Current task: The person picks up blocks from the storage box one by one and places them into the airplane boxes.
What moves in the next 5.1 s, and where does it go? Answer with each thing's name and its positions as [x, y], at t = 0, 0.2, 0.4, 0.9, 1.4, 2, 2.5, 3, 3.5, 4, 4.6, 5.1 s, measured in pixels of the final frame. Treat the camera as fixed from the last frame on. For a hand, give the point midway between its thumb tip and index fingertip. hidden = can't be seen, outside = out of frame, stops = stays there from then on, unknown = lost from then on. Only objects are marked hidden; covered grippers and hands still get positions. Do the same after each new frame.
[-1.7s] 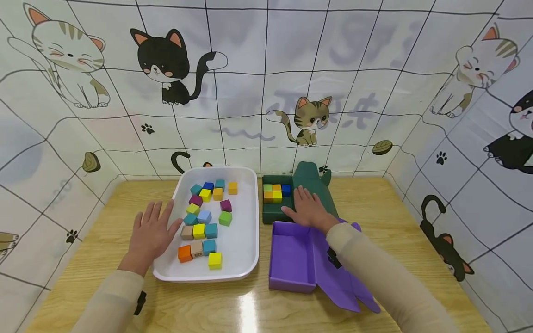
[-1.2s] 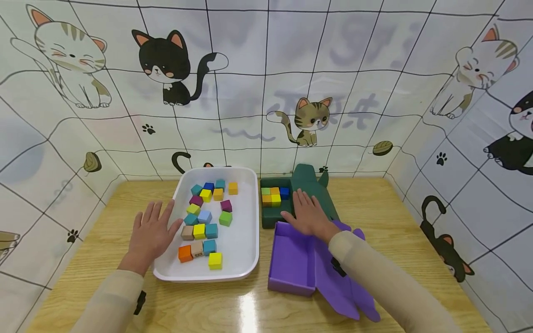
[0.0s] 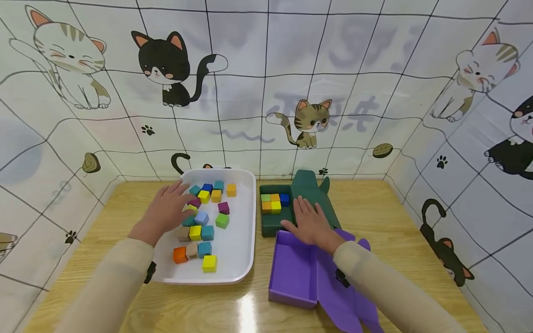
green block: [222, 220] [222, 220] [222, 220] [222, 220] [224, 220] [238, 199] [266, 196] [283, 200] [286, 208] stops
left hand: [198, 208] [220, 210] [226, 213] [227, 219] [226, 219] [240, 201] [268, 198] [285, 202] [288, 210] [288, 209] [286, 204] [276, 201]

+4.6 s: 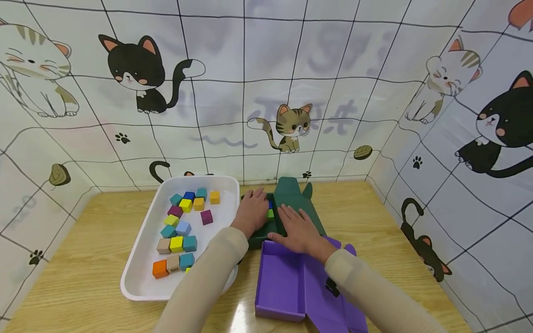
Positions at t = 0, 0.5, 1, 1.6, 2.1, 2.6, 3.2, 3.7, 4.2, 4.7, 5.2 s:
yellow block: [192, 277] [192, 277] [192, 277] [192, 277] [192, 277] [195, 277] [214, 238] [245, 212] [253, 219] stops
left hand: [270, 209] [259, 207] [208, 217] [195, 262] [195, 277] [198, 278] [217, 239] [246, 215] [257, 219] stops

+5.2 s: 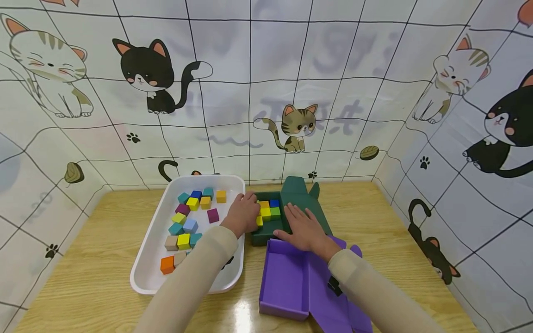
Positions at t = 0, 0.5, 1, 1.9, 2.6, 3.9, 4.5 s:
dark magenta block: [213, 216] [213, 216] [213, 216] [214, 216] [244, 201] [268, 220] [267, 221]
left hand: [259, 220] [257, 207] [217, 201] [214, 214] [245, 202] [268, 221] [267, 217]

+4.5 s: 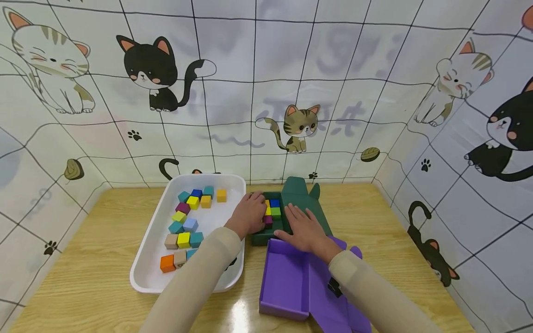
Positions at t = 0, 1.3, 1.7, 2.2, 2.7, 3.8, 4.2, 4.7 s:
light blue block: [190, 225] [190, 225] [190, 225] [194, 221] [206, 210] [268, 209] [277, 214] [279, 217]
left hand: [268, 217] [194, 221] [192, 223] [196, 220] [209, 211] [271, 210] [279, 215] [280, 219]

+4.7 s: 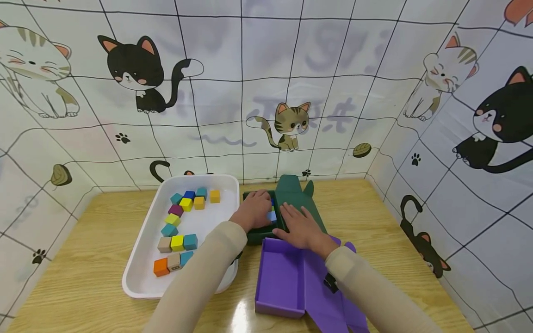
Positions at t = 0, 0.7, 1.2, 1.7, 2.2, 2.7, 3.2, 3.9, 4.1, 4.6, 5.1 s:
plain wooden block: [165, 244] [165, 244] [165, 244] [165, 244] [165, 244] [165, 244] [162, 239] [184, 218] [198, 212] [234, 208] [253, 217]
left hand: [274, 218] [272, 213] [224, 205] [172, 231] [168, 247] [169, 248] [165, 242] [185, 220] [199, 215] [238, 209] [256, 219]

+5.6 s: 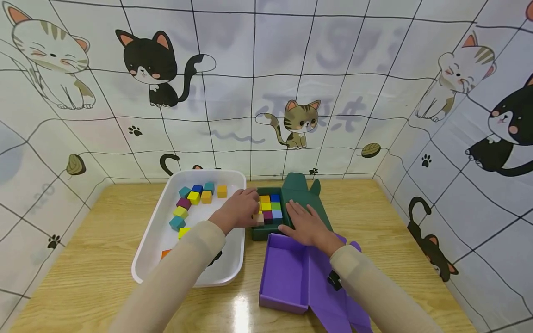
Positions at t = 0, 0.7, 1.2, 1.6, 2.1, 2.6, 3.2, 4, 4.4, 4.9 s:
yellow block: [184, 232] [184, 232] [184, 232] [184, 232] [184, 232] [184, 232] [185, 236] [193, 209] [219, 203] [248, 204]
left hand: [261, 221] [260, 217] [261, 217] [236, 201] [193, 220] [187, 236] [186, 237] [194, 211] [219, 205] [250, 205]

